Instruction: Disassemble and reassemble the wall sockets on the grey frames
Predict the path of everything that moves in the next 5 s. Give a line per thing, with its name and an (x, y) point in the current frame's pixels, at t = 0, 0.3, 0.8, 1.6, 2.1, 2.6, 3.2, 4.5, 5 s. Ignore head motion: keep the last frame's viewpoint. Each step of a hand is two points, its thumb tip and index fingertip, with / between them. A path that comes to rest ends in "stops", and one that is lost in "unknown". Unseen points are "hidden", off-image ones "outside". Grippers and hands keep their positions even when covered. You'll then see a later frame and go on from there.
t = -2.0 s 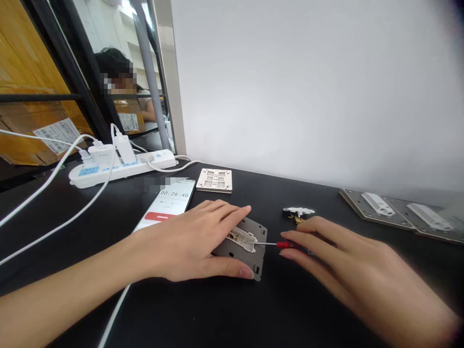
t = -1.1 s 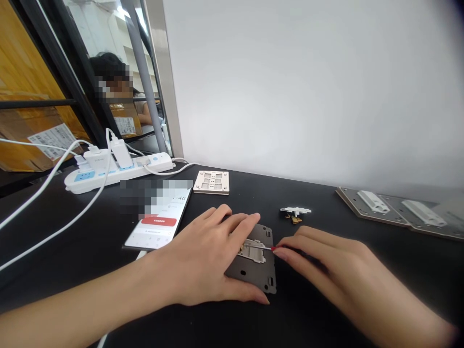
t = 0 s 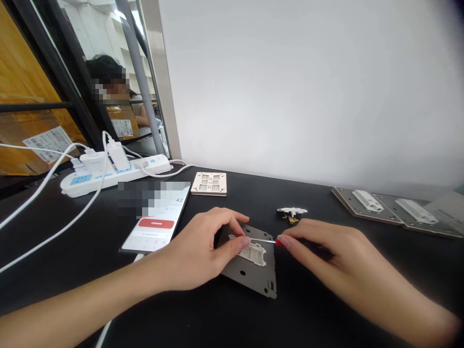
red-handled screwdriver: (280, 243) (281, 243) (236, 229) (316, 239) (337, 254) (306, 228) (297, 235) (295, 243) (295, 243)
grey socket frame with white insert: (249, 258) (245, 256) (234, 214) (233, 205) stops
left hand: (248, 238)/(240, 244) (239, 204)/(234, 213) (222, 183)/(217, 189) (282, 271)/(321, 292) (299, 239)/(306, 262) (263, 224)/(267, 237) (255, 221)/(257, 232) (252, 229)/(253, 231) (250, 231)/(253, 237)
right hand: (284, 242)/(282, 248) (275, 267)/(266, 233) (229, 237)/(239, 236) (290, 265)/(284, 272) (289, 249)/(280, 254) (310, 240)/(302, 224) (306, 248)/(294, 236) (298, 257)/(291, 237) (297, 253)/(289, 235)

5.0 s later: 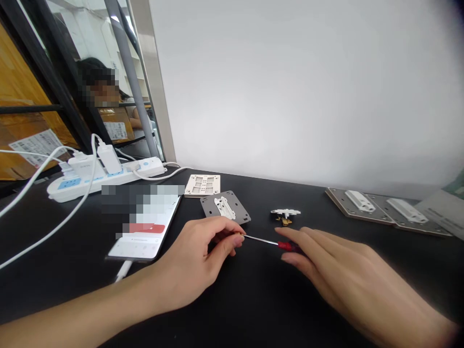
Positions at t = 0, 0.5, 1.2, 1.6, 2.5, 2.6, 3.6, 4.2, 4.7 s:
red-handled screwdriver: (285, 246) (284, 242) (285, 247) (286, 249) (287, 252) (285, 245) (287, 244) (273, 247) (276, 247)
left hand: (240, 235)/(244, 240) (238, 233)/(243, 238) (237, 237)/(243, 243) (237, 239)/(243, 245) (240, 238)/(243, 247) (239, 238)/(244, 246) (242, 235)/(243, 244) (256, 243)/(258, 262) (261, 244)/(263, 265)

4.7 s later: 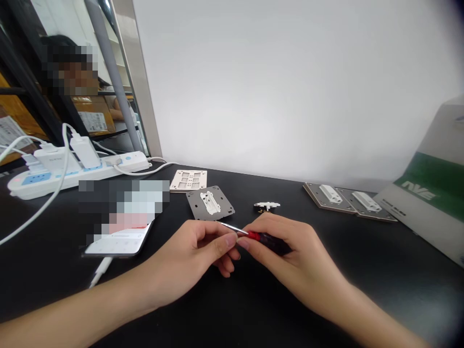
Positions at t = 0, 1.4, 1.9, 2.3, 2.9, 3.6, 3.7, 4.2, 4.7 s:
red-handled screwdriver: (254, 235) (250, 233) (250, 235) (251, 232) (294, 206) (284, 215) (282, 217) (289, 210) (299, 200)
left hand: (241, 233)/(243, 251) (240, 229)/(241, 249) (240, 230)/(241, 249) (239, 230)/(240, 248) (243, 234)/(239, 244) (277, 222)/(275, 217) (275, 223)/(274, 218) (247, 214)/(251, 226) (212, 191)/(199, 212)
right hand: (246, 242)/(243, 245) (244, 238)/(239, 240) (245, 241)/(238, 236) (243, 237)/(241, 241) (283, 211)/(281, 211) (280, 216)/(280, 223) (279, 217)/(279, 224) (283, 209)/(280, 214) (294, 204)/(293, 202)

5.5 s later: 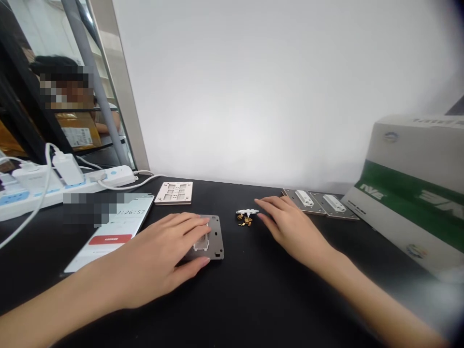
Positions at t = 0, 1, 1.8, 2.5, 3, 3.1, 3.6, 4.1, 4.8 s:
red-handled screwdriver: hidden (272, 209) (240, 229) (242, 231) (239, 240) (237, 242) (242, 232) (247, 224) (241, 237)
grey socket frame with white insert: (202, 238) (171, 208) stops
white socket back cover: (247, 212) (206, 230) (209, 223) (206, 226) (215, 236) (214, 238) (212, 237) (209, 236) (208, 232)
left hand: (205, 257)/(212, 228) (212, 226)/(219, 229) (203, 219)/(214, 213) (205, 222)/(213, 230) (203, 232)/(211, 238) (203, 235)/(204, 242) (223, 258)/(208, 263) (212, 236)/(213, 245) (206, 229)/(213, 231)
right hand: (263, 213)/(257, 203) (258, 213)/(261, 195) (247, 241)/(235, 227) (247, 239)/(234, 229) (242, 247)/(230, 241) (241, 249)/(228, 244) (236, 265)/(222, 261) (246, 233)/(243, 225) (245, 244)/(235, 236)

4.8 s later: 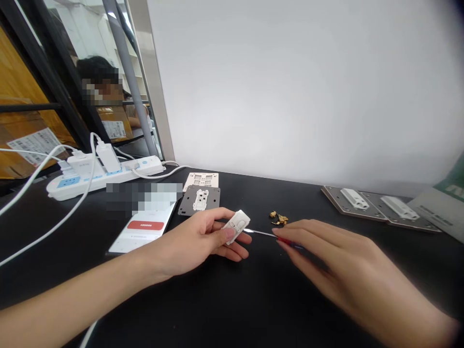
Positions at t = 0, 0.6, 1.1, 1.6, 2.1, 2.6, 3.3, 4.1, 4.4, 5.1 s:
red-handled screwdriver: (283, 240) (282, 230) (279, 243) (272, 254) (273, 265) (275, 254) (282, 242) (279, 238) (277, 245) (272, 255)
white socket back cover: (235, 227) (234, 226) (235, 230) (241, 234) (236, 243) (232, 234) (226, 232) (235, 230) (236, 237) (240, 241)
left hand: (241, 227)/(248, 229) (240, 224)/(245, 230) (236, 233)/(242, 243) (245, 238)/(233, 244) (249, 233)/(232, 251) (252, 230)/(223, 249) (252, 237)/(225, 243) (238, 228)/(248, 237) (237, 234)/(249, 240) (255, 249)/(235, 245)
right hand: (290, 249)/(276, 237) (298, 251)/(280, 232) (285, 253)/(268, 240) (278, 264)/(261, 255) (279, 271)/(266, 262) (279, 265)/(266, 256) (282, 254)/(273, 239) (290, 255)/(275, 242) (296, 258)/(272, 248) (278, 262)/(263, 254)

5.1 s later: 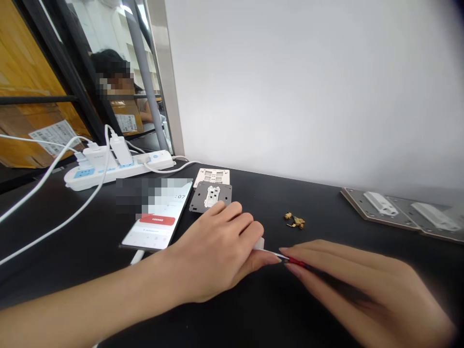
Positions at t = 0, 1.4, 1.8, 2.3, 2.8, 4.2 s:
red-handled screwdriver: (294, 261) (295, 262) (297, 252) (299, 251) (307, 240) (323, 223)
white socket back cover: (257, 244) (253, 246) (248, 240) (250, 241) (250, 240) (256, 238)
left hand: (276, 254)/(251, 247) (281, 261)/(250, 253) (263, 254)/(258, 250) (255, 255)/(261, 249) (264, 256)/(265, 251) (270, 245)/(268, 243)
right hand: (301, 270)/(284, 260) (305, 269)/(288, 260) (304, 262)/(288, 248) (306, 258)/(292, 247) (314, 250)/(300, 237) (319, 224)/(306, 224)

